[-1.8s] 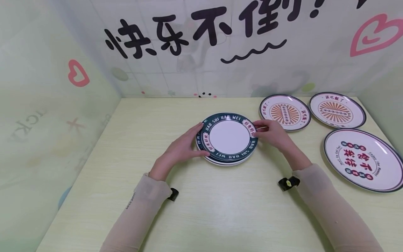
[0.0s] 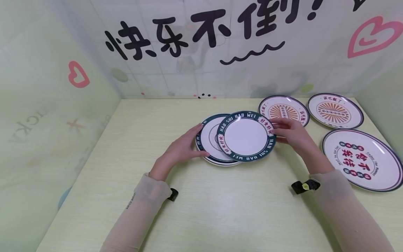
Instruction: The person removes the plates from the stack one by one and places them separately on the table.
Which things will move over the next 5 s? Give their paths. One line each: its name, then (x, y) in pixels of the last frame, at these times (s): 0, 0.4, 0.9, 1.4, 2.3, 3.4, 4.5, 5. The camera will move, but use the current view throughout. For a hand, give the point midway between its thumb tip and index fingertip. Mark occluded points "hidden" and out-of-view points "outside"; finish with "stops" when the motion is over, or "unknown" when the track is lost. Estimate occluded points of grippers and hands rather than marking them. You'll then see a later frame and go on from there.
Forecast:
green-rimmed HAO SHI HAO WEI plate: (246, 136) (255, 135) (267, 135) (276, 137) (286, 141) (291, 148) stops
right hand: (264, 124) (274, 123) (286, 123) (295, 125) (303, 130) (308, 136) stops

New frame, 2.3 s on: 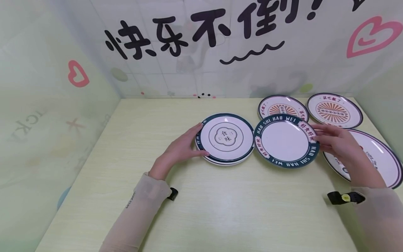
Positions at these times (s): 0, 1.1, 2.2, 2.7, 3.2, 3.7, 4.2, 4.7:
green-rimmed HAO SHI HAO WEI plate: (286, 141) (290, 148) (288, 149) (287, 149) (287, 158) stops
right hand: (303, 130) (308, 135) (306, 136) (305, 134) (304, 133) (297, 129) (289, 126) (279, 126)

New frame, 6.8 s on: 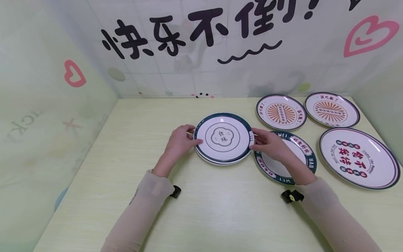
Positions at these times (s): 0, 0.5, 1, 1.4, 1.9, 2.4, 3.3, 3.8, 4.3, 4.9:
small white plate with flower outline: (222, 137) (220, 136) (219, 136) (219, 136) (213, 135) (201, 124) (179, 109) (179, 111) (182, 112) (183, 113)
left hand: (193, 134) (190, 133) (188, 133) (190, 134) (184, 130) (173, 123) (155, 117) (155, 118) stops

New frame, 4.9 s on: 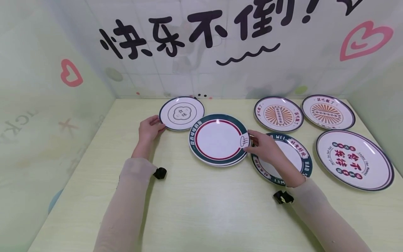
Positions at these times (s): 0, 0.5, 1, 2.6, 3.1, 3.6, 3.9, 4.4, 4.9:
green-rimmed plate with red ring: (219, 139) (219, 139) (219, 139) (219, 139) (219, 139) (219, 139) (217, 138) (211, 137) (202, 131)
left hand: (156, 120) (156, 118) (161, 119) (183, 130) (187, 133) (187, 132) (185, 131) (179, 127) (169, 123)

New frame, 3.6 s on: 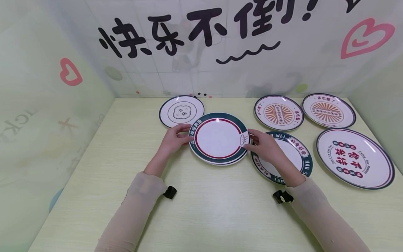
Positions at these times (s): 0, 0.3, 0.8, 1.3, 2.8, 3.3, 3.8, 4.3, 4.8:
green-rimmed plate with red ring: (219, 138) (217, 137) (211, 136) (201, 130) (151, 113) (137, 113) (130, 116) stops
left hand: (187, 131) (185, 130) (179, 126) (168, 123) (121, 119) (110, 122) (104, 126) stops

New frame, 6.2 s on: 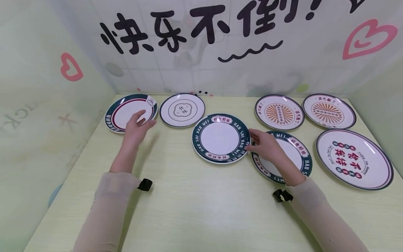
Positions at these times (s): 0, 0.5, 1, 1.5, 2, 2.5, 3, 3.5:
left hand: (144, 115) (156, 117) (167, 121) (177, 125) (186, 130) (189, 133) stops

